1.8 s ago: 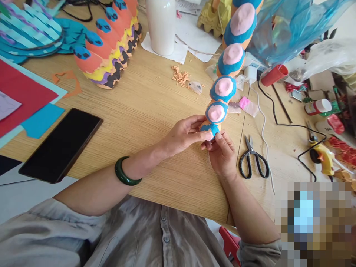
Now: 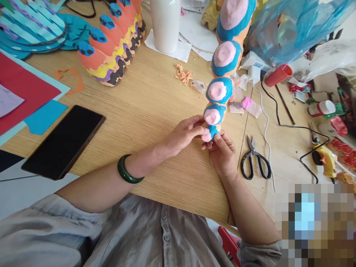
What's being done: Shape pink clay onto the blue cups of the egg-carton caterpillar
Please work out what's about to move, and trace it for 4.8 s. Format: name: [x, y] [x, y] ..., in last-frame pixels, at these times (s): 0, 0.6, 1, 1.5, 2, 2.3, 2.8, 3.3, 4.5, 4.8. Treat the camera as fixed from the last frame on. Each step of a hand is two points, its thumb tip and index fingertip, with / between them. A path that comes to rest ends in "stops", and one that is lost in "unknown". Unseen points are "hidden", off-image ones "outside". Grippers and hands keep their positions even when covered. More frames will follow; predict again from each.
blue and pink egg-carton caterpillar: [223, 76] [223, 77] [221, 77] [221, 78] [218, 80] [222, 79] [225, 76] [222, 79] [219, 81] [219, 80]
left hand: [212, 131]/[210, 129] [212, 135]/[214, 130] [210, 136]/[211, 130] [210, 133]/[209, 131] [218, 129]/[209, 131] [214, 128]/[214, 131] [220, 136]/[218, 129] [221, 132]/[216, 130] [222, 136]/[215, 131] [220, 134]/[215, 129]

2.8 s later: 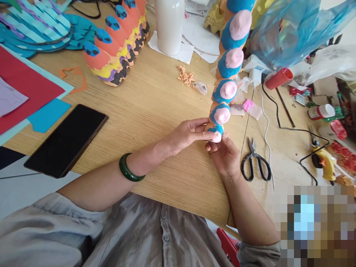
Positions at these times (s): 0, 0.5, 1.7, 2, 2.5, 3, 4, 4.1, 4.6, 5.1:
blue and pink egg-carton caterpillar: [228, 79] [225, 82] [221, 84] [222, 83] [222, 83] [210, 87] [207, 91] [205, 91] [209, 91] [215, 91]
left hand: [222, 138]/[220, 131] [222, 133]/[217, 132] [224, 137]/[217, 132] [222, 135]/[216, 130] [220, 123]/[217, 130] [222, 134]/[214, 131] [222, 140]/[212, 130] [221, 139]/[211, 129] [221, 141]/[211, 128] [223, 136]/[216, 131]

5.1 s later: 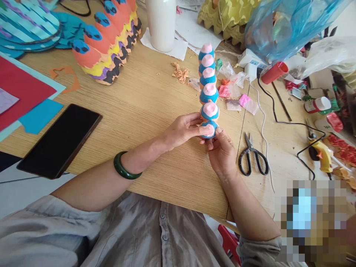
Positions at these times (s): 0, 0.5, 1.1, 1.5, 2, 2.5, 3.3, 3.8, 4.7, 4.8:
blue and pink egg-carton caterpillar: [209, 86] [202, 90] [203, 91] [203, 91] [215, 90] [220, 92] [225, 91] stops
left hand: [218, 131]/[212, 126] [217, 131]/[208, 126] [215, 136]/[206, 128] [215, 136]/[212, 124] [216, 134]/[212, 115] [216, 139]/[213, 116] [218, 134]/[216, 125] [217, 127]/[215, 136] [217, 134]/[217, 125] [217, 132]/[219, 125]
right hand: [216, 126]/[212, 138] [215, 125]/[210, 133] [216, 124]/[209, 133] [219, 122]/[212, 131] [221, 123]/[214, 133] [219, 124]/[214, 138] [216, 126]/[211, 139] [219, 124]/[214, 138] stops

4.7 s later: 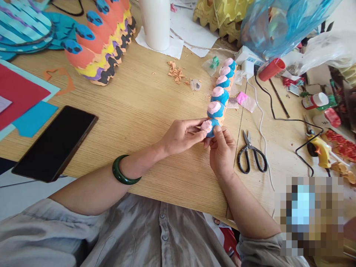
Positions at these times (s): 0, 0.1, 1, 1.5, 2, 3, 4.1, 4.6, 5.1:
blue and pink egg-carton caterpillar: [221, 89] [221, 89] [216, 80] [215, 84] [216, 89] [217, 87] [216, 75] [209, 80] [213, 83]
left hand: [214, 132]/[215, 123] [214, 131]/[216, 124] [213, 129]/[214, 130] [209, 128]/[210, 125] [213, 124]/[208, 136] [213, 135]/[213, 127] [214, 130]/[213, 119] [213, 132]/[209, 120] [213, 131]/[212, 121]
right hand: [217, 123]/[212, 136] [217, 123]/[212, 136] [210, 127]/[206, 137] [208, 127]/[203, 138] [212, 125]/[208, 137] [211, 126]/[208, 138] [219, 125]/[213, 137] [215, 124]/[211, 136] [216, 124]/[211, 136]

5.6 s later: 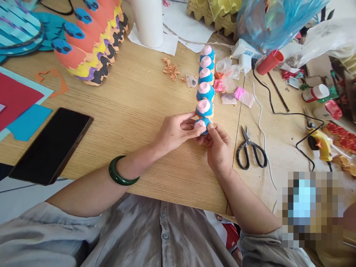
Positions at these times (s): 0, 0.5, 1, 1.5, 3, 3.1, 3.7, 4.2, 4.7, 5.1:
blue and pink egg-carton caterpillar: [206, 84] [212, 83] [215, 86] [217, 85] [216, 64] [213, 63] [210, 63] [208, 63] [211, 62] [218, 63]
left hand: [210, 131]/[205, 118] [211, 134]/[207, 112] [211, 132]/[210, 117] [209, 127]/[210, 120] [208, 120]/[207, 114] [211, 125]/[208, 116] [208, 121]/[206, 119] [209, 126]/[206, 118] [209, 128]/[208, 118] [207, 125]/[205, 110]
right hand: [208, 120]/[204, 134] [212, 119]/[209, 133] [211, 120]/[207, 134] [209, 122]/[206, 134] [214, 123]/[205, 130] [215, 123]/[206, 131] [214, 124]/[208, 129] [211, 124]/[206, 129] stops

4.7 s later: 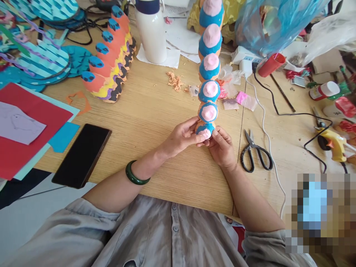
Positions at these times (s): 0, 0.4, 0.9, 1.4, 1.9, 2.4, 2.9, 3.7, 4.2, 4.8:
blue and pink egg-carton caterpillar: [209, 79] [215, 80] [214, 81] [210, 81] [208, 82] [213, 86] [217, 86] [221, 87] [222, 86] [216, 88]
left hand: [211, 137]/[209, 126] [208, 134]/[207, 118] [207, 134]/[209, 124] [204, 125]/[203, 128] [207, 133]/[206, 127] [207, 135]/[209, 118] [205, 133]/[208, 117] [208, 135]/[214, 121] [206, 138]/[216, 120] [202, 126]/[212, 116]
right hand: [214, 129]/[208, 136] [212, 130]/[208, 138] [211, 131]/[207, 138] [207, 133]/[205, 139] [208, 133]/[205, 139] [208, 131]/[205, 139] [208, 132]/[206, 140] [208, 134]/[206, 140] [206, 135]/[205, 140] [211, 130]/[209, 139]

